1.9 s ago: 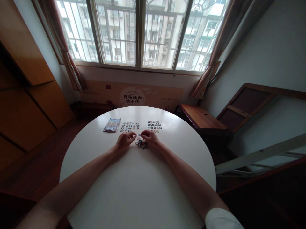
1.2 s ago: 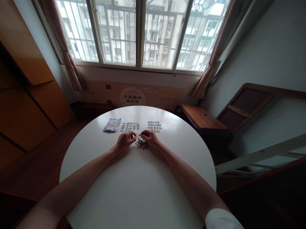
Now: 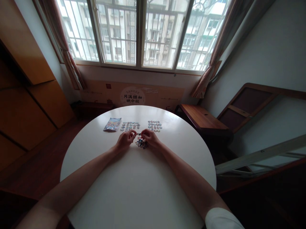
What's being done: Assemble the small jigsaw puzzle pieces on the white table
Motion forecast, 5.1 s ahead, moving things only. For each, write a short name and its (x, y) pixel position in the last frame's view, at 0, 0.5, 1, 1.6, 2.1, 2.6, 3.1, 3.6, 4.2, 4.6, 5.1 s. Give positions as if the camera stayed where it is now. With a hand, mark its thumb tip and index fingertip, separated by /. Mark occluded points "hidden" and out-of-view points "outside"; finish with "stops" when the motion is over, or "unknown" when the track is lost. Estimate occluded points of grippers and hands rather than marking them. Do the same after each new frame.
dark patterned jigsaw piece: (139, 134) (138, 134) (140, 134) (139, 134) (143, 132) (163, 129) stops
right hand: (141, 135)/(141, 135) (140, 134)/(141, 135) (141, 134)/(141, 136) (141, 135)/(140, 135) (145, 131)/(144, 132) (167, 122)/(166, 123) (165, 130)/(165, 127) (165, 129)/(165, 131) (166, 129)/(166, 130) (164, 131)/(164, 130) (163, 132)/(162, 131)

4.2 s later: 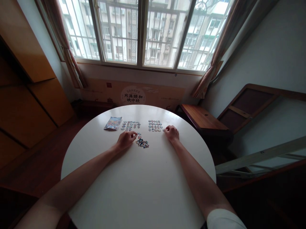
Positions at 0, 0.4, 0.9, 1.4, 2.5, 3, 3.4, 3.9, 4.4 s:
left hand: (137, 136)/(137, 136) (137, 136)/(137, 136) (137, 136)/(137, 136) (137, 136)/(137, 136) (136, 136)/(137, 136) (137, 136)/(138, 136) (139, 138)/(140, 137) (141, 146)/(143, 143) (140, 145)/(142, 143)
right hand: (166, 129)/(166, 130) (165, 131)/(165, 130) (163, 131)/(163, 130) (163, 131)/(162, 130) (163, 127)/(162, 126) (141, 141)/(143, 140) (145, 141)/(145, 141) (148, 149)/(146, 145) (148, 149)/(147, 145)

